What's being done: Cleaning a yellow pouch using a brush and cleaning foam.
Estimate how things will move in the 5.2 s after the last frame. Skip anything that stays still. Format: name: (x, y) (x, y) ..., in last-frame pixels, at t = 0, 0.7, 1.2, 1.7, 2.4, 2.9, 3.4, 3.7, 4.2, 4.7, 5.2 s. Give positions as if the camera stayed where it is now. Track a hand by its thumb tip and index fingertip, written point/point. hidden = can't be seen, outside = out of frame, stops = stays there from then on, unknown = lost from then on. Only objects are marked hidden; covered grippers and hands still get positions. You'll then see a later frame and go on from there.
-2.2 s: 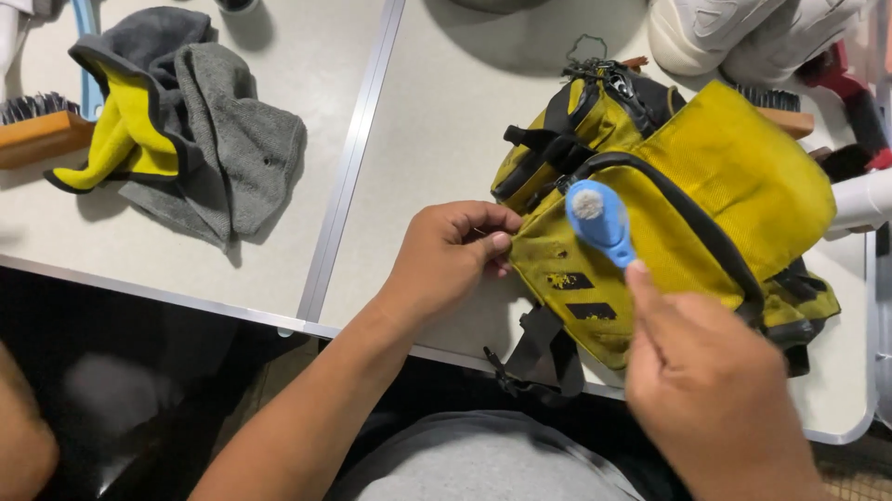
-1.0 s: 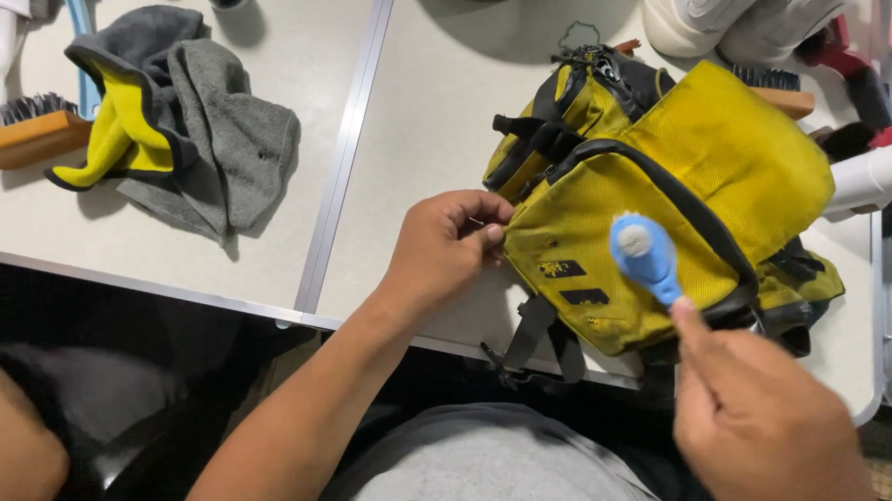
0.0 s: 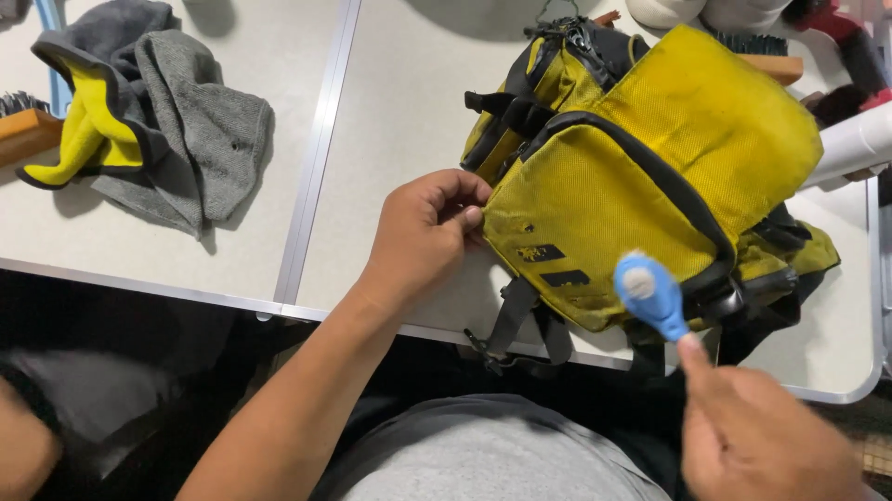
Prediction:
yellow pouch with black trim: (644, 178) (644, 186) (642, 193) (633, 195) (563, 180) (547, 161) (548, 156) (557, 144) (557, 148) (557, 159) (561, 167)
blue brush with white bristles: (677, 331) (611, 375) (632, 342) (786, 341) (694, 213) (755, 187) (680, 198) (689, 227) (561, 279) (760, 257) (731, 233)
white foam pump bottle: (850, 145) (850, 145) (850, 145) (850, 145) (850, 145) (850, 145) (850, 145) (850, 145) (850, 145) (850, 145) (867, 138)
left hand: (471, 218)/(493, 212) (463, 220)/(493, 210) (476, 212)/(495, 210) (508, 218)/(495, 220) (455, 262)/(455, 278) (473, 293)/(486, 279) (474, 286)/(477, 286) (457, 254)/(446, 229) (473, 173)/(464, 192) (468, 181)/(466, 171) (463, 229)/(417, 271)
right hand: (711, 398)/(696, 313) (657, 437)/(618, 370) (645, 404)/(635, 344) (733, 378)/(795, 308) (670, 266)/(708, 154) (710, 206)/(716, 177) (649, 218)/(714, 136) (662, 263)/(709, 191) (594, 306)/(566, 275) (755, 290)/(759, 253) (823, 144)/outside

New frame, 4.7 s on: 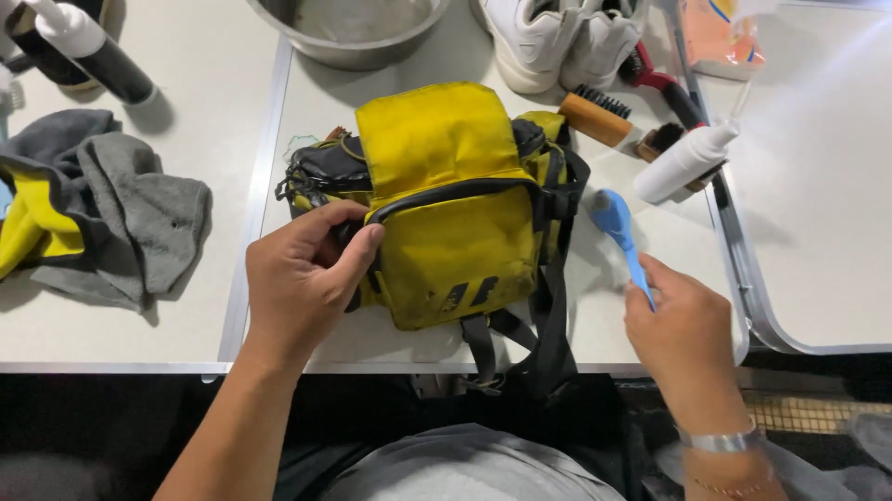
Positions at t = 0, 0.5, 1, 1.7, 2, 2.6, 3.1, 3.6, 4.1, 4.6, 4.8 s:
yellow pouch with black trim: (443, 203) (443, 209) (430, 201) (410, 202) (407, 202) (409, 202) (427, 202) (413, 202) (433, 203) (440, 193) (444, 193)
blue brush with white bristles: (633, 260) (605, 245) (605, 245) (605, 245) (605, 245) (605, 245) (605, 245) (605, 245) (614, 233) (588, 277) (464, 316)
white foam pump bottle: (683, 163) (688, 159) (626, 295) (450, 315) (443, 311) (441, 340) (736, 234) (679, 231) stops
left hand: (374, 229)/(373, 221) (376, 269)/(339, 310) (385, 271)/(349, 340) (370, 261)/(348, 341) (370, 264)/(343, 343) (371, 265)/(336, 334) (379, 263)/(363, 334) (338, 279)/(344, 277) (363, 284)/(368, 206) (372, 273)/(371, 192) (404, 324)/(368, 193)
right hand: (636, 288)/(635, 258) (659, 168)/(750, 122) (559, 316)/(623, 238) (421, 331)/(418, 269) (415, 329)/(416, 266) (421, 362)/(424, 295) (689, 225)/(742, 209) (693, 265)/(731, 266) (628, 270)/(627, 239) (607, 347)/(597, 298) (516, 366)/(497, 321)

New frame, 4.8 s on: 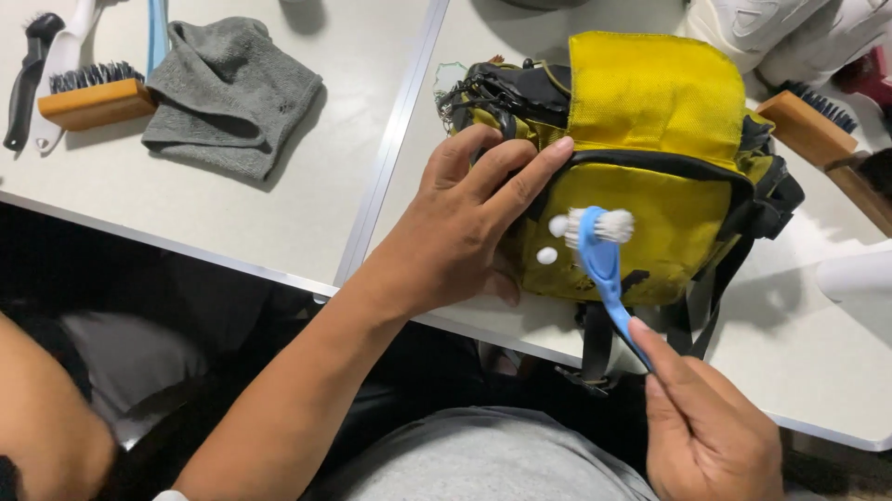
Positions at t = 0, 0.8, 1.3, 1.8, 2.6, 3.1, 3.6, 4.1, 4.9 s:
blue brush with white bristles: (616, 309) (608, 298) (603, 319) (650, 240) (647, 276) (627, 275) (604, 296) (628, 248) (622, 280)
left hand: (524, 296)/(558, 147) (549, 288)/(553, 151) (553, 288)/(554, 150) (547, 290)/(555, 150) (554, 296)/(557, 145) (545, 297)/(558, 147) (555, 290)/(560, 145) (526, 267)/(553, 146) (523, 270)/(551, 152)
right hand: (656, 377)/(649, 324) (677, 359)/(632, 308) (685, 376)/(635, 321) (705, 312)/(662, 267) (712, 327)/(667, 286) (695, 316)/(649, 272) (688, 345)/(633, 290) (697, 322)/(640, 265) (703, 346)/(647, 281)

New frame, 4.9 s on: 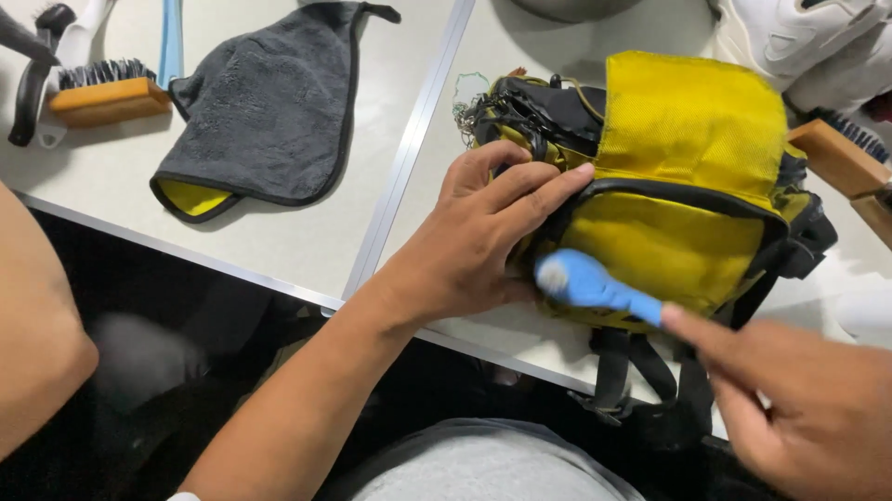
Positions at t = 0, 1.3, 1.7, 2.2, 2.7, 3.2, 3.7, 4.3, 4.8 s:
blue brush with white bristles: (647, 308) (680, 274) (652, 354) (670, 340) (780, 373) (730, 381) (706, 368) (741, 356) (765, 357)
left hand: (539, 287)/(579, 173) (534, 296)/(577, 171) (541, 294)/(579, 173) (536, 291)/(578, 172) (543, 323)/(586, 173) (545, 322)/(584, 173) (542, 329)/(582, 172) (560, 317)/(588, 171) (563, 315)/(588, 170)
right hand: (723, 375)/(668, 305) (724, 350)/(684, 296) (742, 395)/(681, 336) (740, 399)/(692, 347) (820, 407)/(814, 382) (776, 411)/(767, 381) (742, 395)/(738, 366) (793, 401)/(765, 366) (791, 408)/(788, 365)

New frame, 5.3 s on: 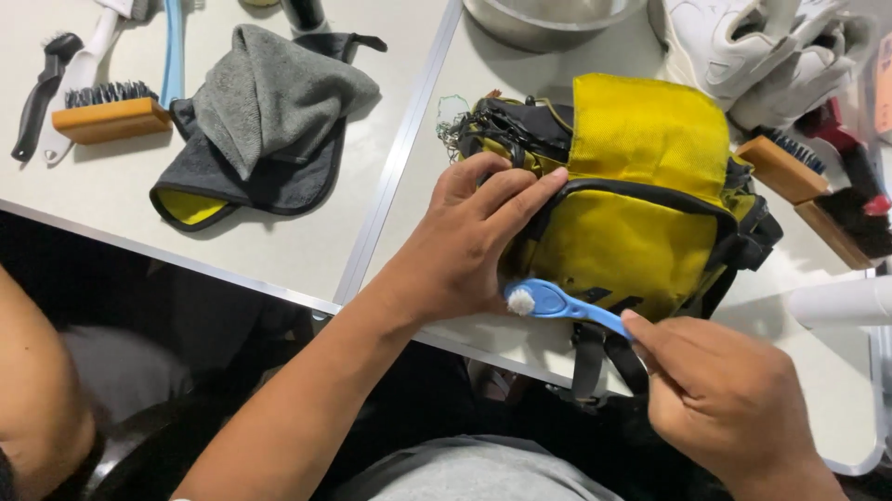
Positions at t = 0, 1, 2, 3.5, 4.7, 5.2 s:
blue brush with white bristles: (608, 320) (621, 290) (643, 261) (655, 403) (736, 356) (736, 356)
white foam pump bottle: (843, 302) (843, 302) (843, 302) (843, 302) (843, 302) (844, 342)
left hand: (541, 311)/(558, 175) (538, 321)/(555, 176) (542, 318)/(553, 177) (531, 320)/(560, 177) (553, 280)/(521, 287) (540, 296)/(535, 294)
right hand: (664, 329)/(636, 314) (659, 301)/(660, 306) (676, 311)/(661, 292) (699, 399)/(690, 362) unknown

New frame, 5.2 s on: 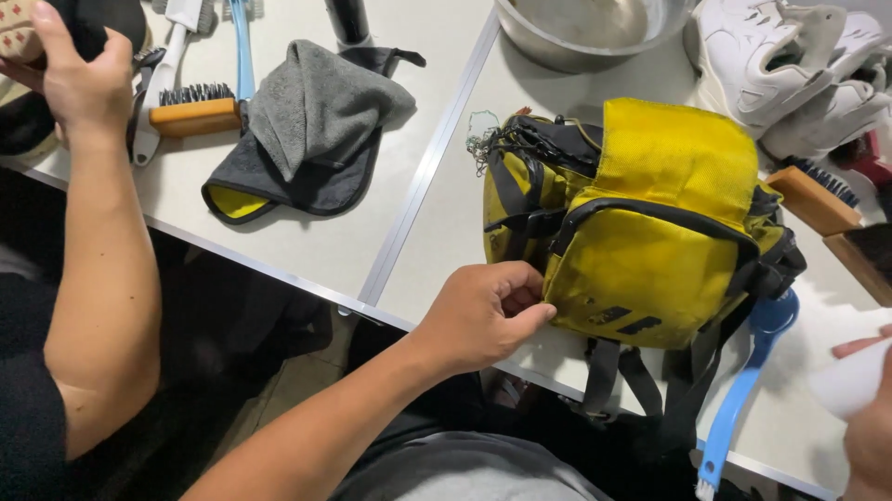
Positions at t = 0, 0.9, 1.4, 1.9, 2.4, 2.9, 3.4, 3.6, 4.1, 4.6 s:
yellow pouch with black trim: (644, 223) (617, 214) (618, 220) (630, 221) (636, 223) (632, 225) (631, 223) (628, 219) stops
blue brush with white bristles: (740, 390) (740, 390) (740, 390) (740, 390) (740, 390) (852, 387) (701, 339) (659, 279) (618, 324) (637, 277)
white foam pump bottle: (853, 379) (586, 285) (661, 328) (759, 347) (862, 367) stops
left hand: (551, 310)/(546, 308) (541, 316)/(548, 257) stops
right hand: (886, 339)/(859, 336) (572, 301)/(597, 232) (637, 328)/(744, 232) (767, 375)/(844, 360) (772, 394)/(823, 385) (849, 399)/(852, 357) (704, 357)/(709, 324) (667, 291)/(668, 271) (641, 336)/(637, 334) (644, 302)/(641, 321)

